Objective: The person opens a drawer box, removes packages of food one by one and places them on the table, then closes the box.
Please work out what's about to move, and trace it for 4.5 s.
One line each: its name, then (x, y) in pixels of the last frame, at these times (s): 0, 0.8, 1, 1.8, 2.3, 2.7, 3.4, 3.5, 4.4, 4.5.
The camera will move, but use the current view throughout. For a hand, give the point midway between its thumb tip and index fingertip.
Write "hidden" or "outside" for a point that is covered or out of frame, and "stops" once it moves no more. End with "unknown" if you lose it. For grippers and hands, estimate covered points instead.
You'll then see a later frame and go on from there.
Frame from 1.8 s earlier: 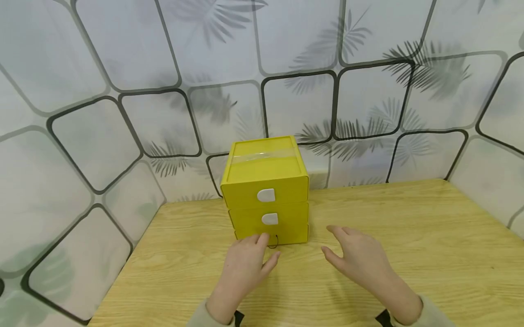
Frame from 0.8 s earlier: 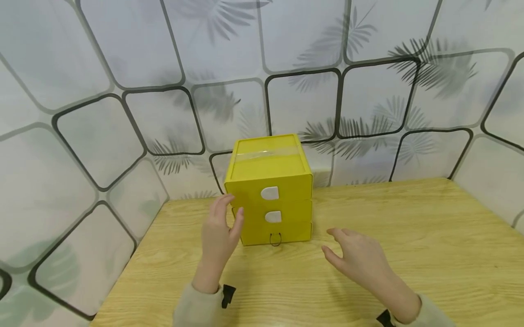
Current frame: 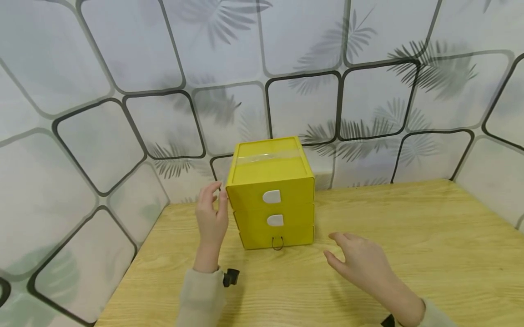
right hand: (325, 245) (324, 247) (324, 246) (322, 247) (313, 240) (300, 229) (283, 212) (282, 210) (271, 198) (271, 198)

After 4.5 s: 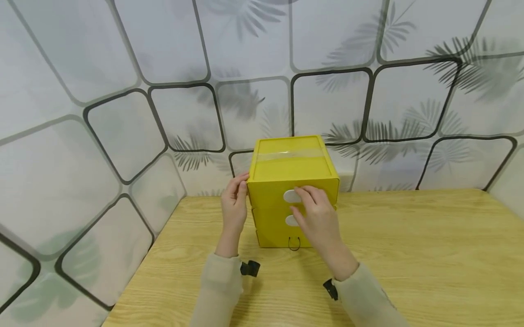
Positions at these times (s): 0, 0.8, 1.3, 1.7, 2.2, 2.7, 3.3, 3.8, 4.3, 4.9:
yellow drawer with white handle: (292, 193) (291, 194) (291, 194) (292, 195) (292, 195) (292, 197) (292, 200) (292, 203) (292, 205) (294, 209)
right hand: (293, 198) (295, 195) (295, 194) (295, 194) (295, 195) (296, 196) (297, 200) (296, 205) (295, 209) (296, 219)

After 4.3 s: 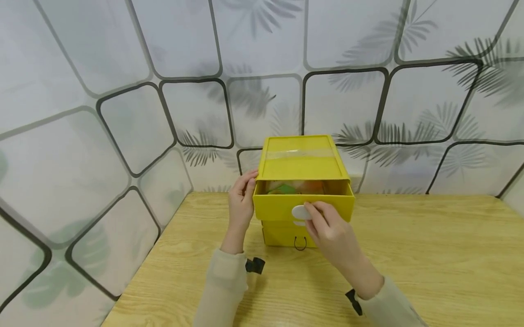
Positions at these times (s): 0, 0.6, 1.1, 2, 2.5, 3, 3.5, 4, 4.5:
yellow drawer with white handle: (302, 206) (304, 210) (306, 215) (306, 221) (306, 225) (307, 228) (307, 229) stops
right hand: (305, 210) (306, 220) (309, 228) (307, 236) (307, 239) (309, 243) (309, 245) stops

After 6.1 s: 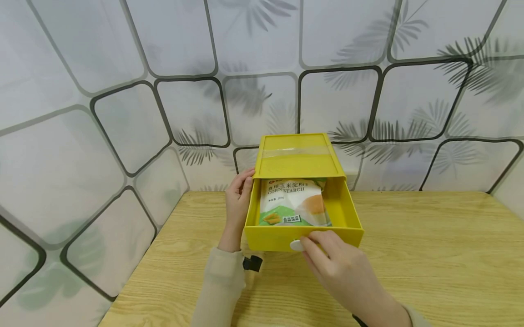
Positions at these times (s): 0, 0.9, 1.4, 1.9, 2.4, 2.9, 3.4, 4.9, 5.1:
right hand: (302, 246) (318, 233) (320, 209) (317, 204) (317, 211) (321, 211) (317, 213) (312, 201) (312, 199)

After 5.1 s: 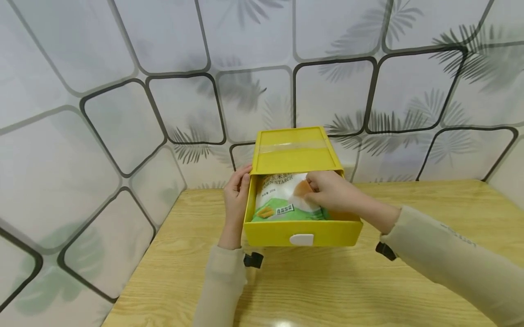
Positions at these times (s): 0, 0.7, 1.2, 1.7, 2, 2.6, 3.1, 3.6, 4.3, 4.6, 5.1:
white and green corn starch bag: (289, 194) (290, 194) (290, 194) (290, 194) (293, 191) (296, 189) (300, 193) (304, 196) (316, 195) (324, 194) (341, 181)
right hand: (310, 194) (312, 190) (311, 188) (311, 187) (310, 183) (310, 179) (313, 180) (315, 179) (328, 176) (334, 173) (351, 163)

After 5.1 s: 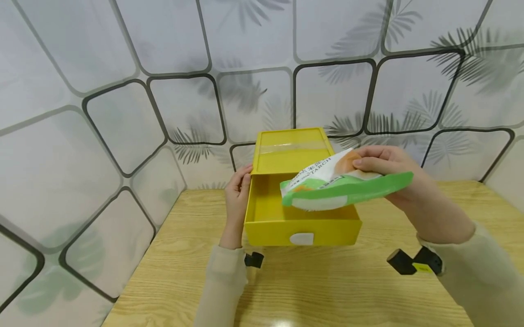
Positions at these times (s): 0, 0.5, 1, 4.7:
white and green corn starch bag: (341, 181) (357, 174) (376, 166) hidden
right hand: (351, 163) (367, 157) (387, 155) unknown

